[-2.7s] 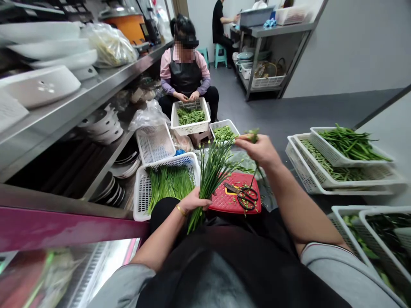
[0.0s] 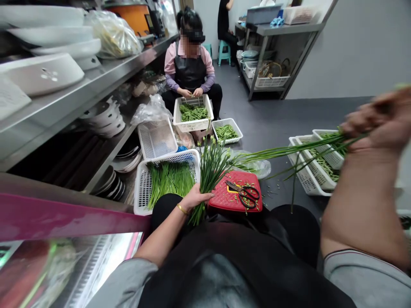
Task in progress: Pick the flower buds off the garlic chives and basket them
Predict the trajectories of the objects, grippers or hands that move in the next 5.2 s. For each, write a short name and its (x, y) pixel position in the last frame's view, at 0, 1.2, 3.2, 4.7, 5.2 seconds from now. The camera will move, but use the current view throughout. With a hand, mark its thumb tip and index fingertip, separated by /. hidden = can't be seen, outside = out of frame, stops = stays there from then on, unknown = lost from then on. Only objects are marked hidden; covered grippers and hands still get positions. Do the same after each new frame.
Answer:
large bunch of garlic chives: (208, 178) (209, 180) (200, 173) (212, 175) (217, 174)
small handful of garlic chives: (324, 142) (323, 115) hidden (231, 164) hidden
left hand: (215, 195)/(212, 191) (216, 194)/(206, 201) (209, 182)/(209, 182) (222, 189)/(224, 186) (227, 182)/(217, 191)
right hand: (386, 86)/(345, 116) (346, 77)/(326, 96) unknown

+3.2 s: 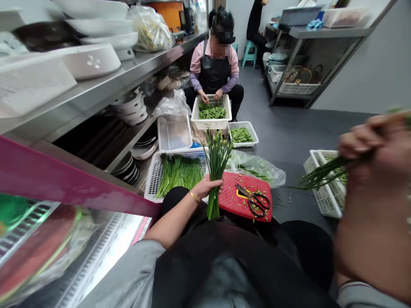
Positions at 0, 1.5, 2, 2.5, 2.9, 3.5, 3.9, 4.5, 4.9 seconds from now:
large bunch of garlic chives: (216, 171) (230, 175) (235, 174) (239, 174) (240, 173) (240, 174) (240, 177) (242, 175) (239, 179)
left hand: (224, 182)/(223, 181) (240, 190)/(240, 188) (245, 184)/(232, 191) (252, 189)/(237, 194) (252, 188)/(239, 190) (252, 193)/(239, 193) stops

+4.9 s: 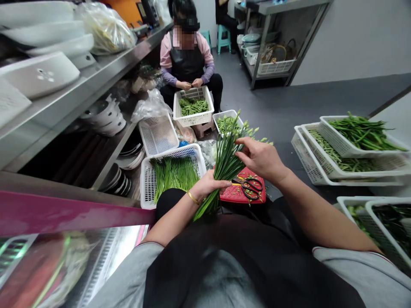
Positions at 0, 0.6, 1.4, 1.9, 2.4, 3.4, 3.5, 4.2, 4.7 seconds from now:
right hand: (237, 152)/(234, 146) (229, 160)/(237, 155) (259, 132)/(261, 129) (249, 134)/(249, 137) (233, 150)/(236, 143) (235, 148)/(237, 150) (241, 141)/(243, 143) (238, 146)/(236, 144) (235, 152)/(235, 148)

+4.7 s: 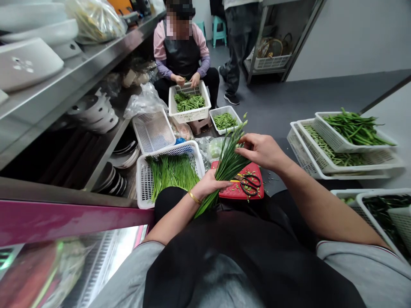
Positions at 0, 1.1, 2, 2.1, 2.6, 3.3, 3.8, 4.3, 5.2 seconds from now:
large bunch of garlic chives: (223, 169) (226, 168) (226, 171) (228, 170) (239, 164) (237, 165) (237, 164) (229, 166) (229, 167)
left hand: (236, 185)/(231, 182) (236, 184)/(230, 182) (235, 185)/(227, 187) (237, 185)/(229, 184) (249, 179)/(240, 177) (245, 182)/(238, 180) (245, 181)/(236, 179) (240, 179)/(230, 177) (239, 181)/(230, 180)
right hand: (235, 149)/(235, 145) (249, 132)/(247, 129) (243, 158)/(240, 157) (247, 157)/(241, 157) (261, 150)/(254, 151) (263, 144)/(263, 146) (254, 153)/(248, 154) (239, 161)/(240, 163) (288, 132)/(294, 128)

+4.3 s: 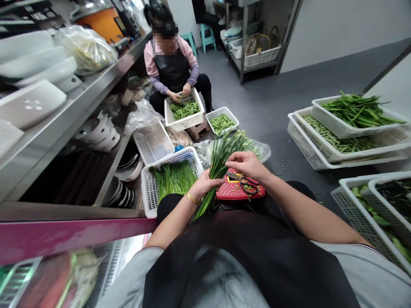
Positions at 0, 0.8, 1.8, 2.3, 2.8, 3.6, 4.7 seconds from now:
large bunch of garlic chives: (217, 169) (216, 170) (214, 168) (210, 163) (214, 166) (217, 168) (190, 162)
left hand: (228, 181)/(220, 179) (225, 183)/(220, 182) (222, 185)/(225, 176) (225, 169)/(217, 169) (229, 175)/(220, 174) (226, 186)/(227, 178) (203, 164)/(199, 166)
right hand: (224, 164)/(227, 165) (260, 131)/(267, 126) (196, 151)/(212, 159) (260, 98)/(260, 99) (226, 132)/(229, 134) (200, 138)/(218, 150) unknown

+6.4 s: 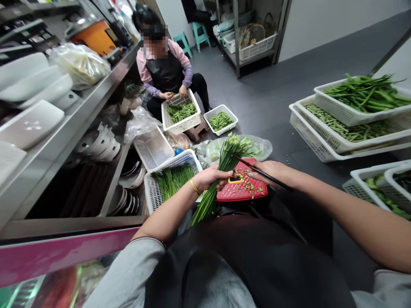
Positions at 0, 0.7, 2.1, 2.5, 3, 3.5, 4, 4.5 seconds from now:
large bunch of garlic chives: (219, 175) (212, 187) (208, 183) (191, 182) (190, 184) (193, 191) stops
black-handled scissors: (267, 177) (263, 171) (224, 159) (239, 170) (223, 188) stops
left hand: (236, 174)/(234, 177) (233, 179)/(227, 181) (219, 175)/(222, 172) (199, 176)/(202, 168) (203, 175)/(201, 178) (205, 183)/(206, 187) (202, 177)/(202, 186) (205, 179)/(200, 193)

